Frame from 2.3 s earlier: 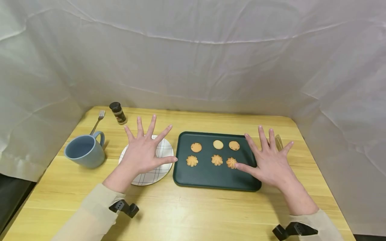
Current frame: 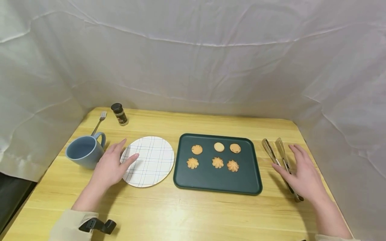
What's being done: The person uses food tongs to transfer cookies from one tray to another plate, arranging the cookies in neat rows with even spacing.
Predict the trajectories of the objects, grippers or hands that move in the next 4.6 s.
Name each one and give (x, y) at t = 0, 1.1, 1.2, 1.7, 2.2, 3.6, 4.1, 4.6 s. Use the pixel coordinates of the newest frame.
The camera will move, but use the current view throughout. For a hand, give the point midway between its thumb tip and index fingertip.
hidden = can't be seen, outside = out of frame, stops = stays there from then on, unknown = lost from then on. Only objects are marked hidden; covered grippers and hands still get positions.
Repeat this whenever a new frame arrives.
metal food tongs: (282, 167) (283, 166) (282, 166) (285, 161) (279, 159) (262, 156) stops
left hand: (132, 147) (124, 153) (124, 153) (125, 154) stops
right hand: (284, 154) (285, 164) (285, 164) (286, 163) (278, 158) (259, 155) (258, 153) (259, 151)

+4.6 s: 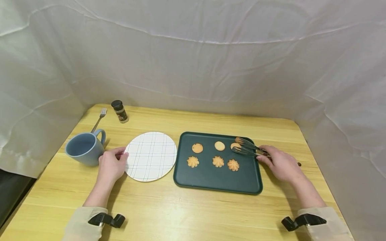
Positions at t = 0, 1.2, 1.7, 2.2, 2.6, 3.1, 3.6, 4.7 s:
metal food tongs: (262, 153) (267, 155) (265, 151) (257, 146) (249, 144) (240, 142) (230, 141) (201, 146)
round golden-brown cookie: (236, 147) (238, 147) (235, 143) (226, 139) (218, 138) (209, 137) (199, 138) (172, 150)
right hand: (260, 151) (263, 155) (261, 152) (253, 147) (245, 145) (236, 144) (225, 144) (197, 148)

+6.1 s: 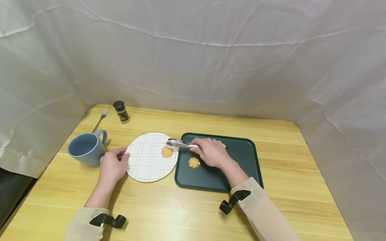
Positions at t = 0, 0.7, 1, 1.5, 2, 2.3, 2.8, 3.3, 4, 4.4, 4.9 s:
metal food tongs: (196, 146) (201, 141) (211, 142) (224, 147) (238, 148) (245, 149) (248, 149) stops
right hand: (192, 148) (198, 142) (207, 142) (220, 146) (232, 148) (237, 149) (240, 149) stops

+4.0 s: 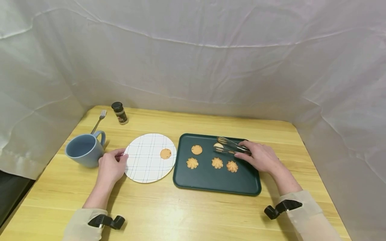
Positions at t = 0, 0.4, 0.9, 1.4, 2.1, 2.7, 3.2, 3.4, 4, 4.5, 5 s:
metal food tongs: (245, 151) (245, 151) (246, 151) (247, 150) (245, 148) (235, 147) (226, 145) (222, 145) (208, 146) (196, 148) (187, 148)
round pale yellow cookie: (218, 147) (219, 147) (219, 147) (219, 147) (216, 144) (205, 144) (196, 144) (192, 144) (178, 146) (168, 149) (160, 150)
right hand: (238, 150) (238, 150) (239, 150) (239, 151) (237, 148) (228, 148) (218, 148) (214, 147) (201, 147) (189, 149) (180, 149)

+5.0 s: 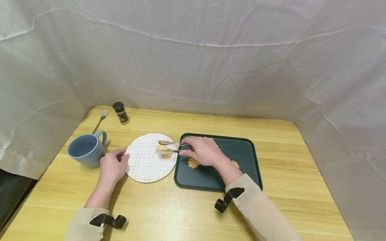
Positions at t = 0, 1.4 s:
metal food tongs: (188, 148) (176, 149)
round pale yellow cookie: (161, 149) (151, 153)
right hand: (181, 148) (170, 150)

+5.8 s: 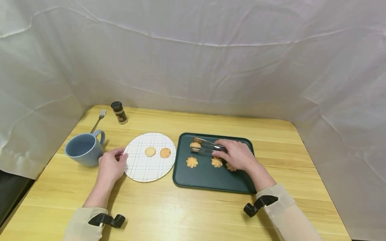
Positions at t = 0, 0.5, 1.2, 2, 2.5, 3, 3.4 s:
metal food tongs: (220, 149) (214, 147) (204, 144) (191, 145) (182, 146) (173, 145) (166, 147)
round golden-brown cookie: (195, 147) (189, 145) (178, 144) (165, 145) (155, 146) (147, 147) (140, 148)
right hand: (214, 148) (209, 147) (198, 144) (185, 146) (176, 146) (166, 146) (160, 147)

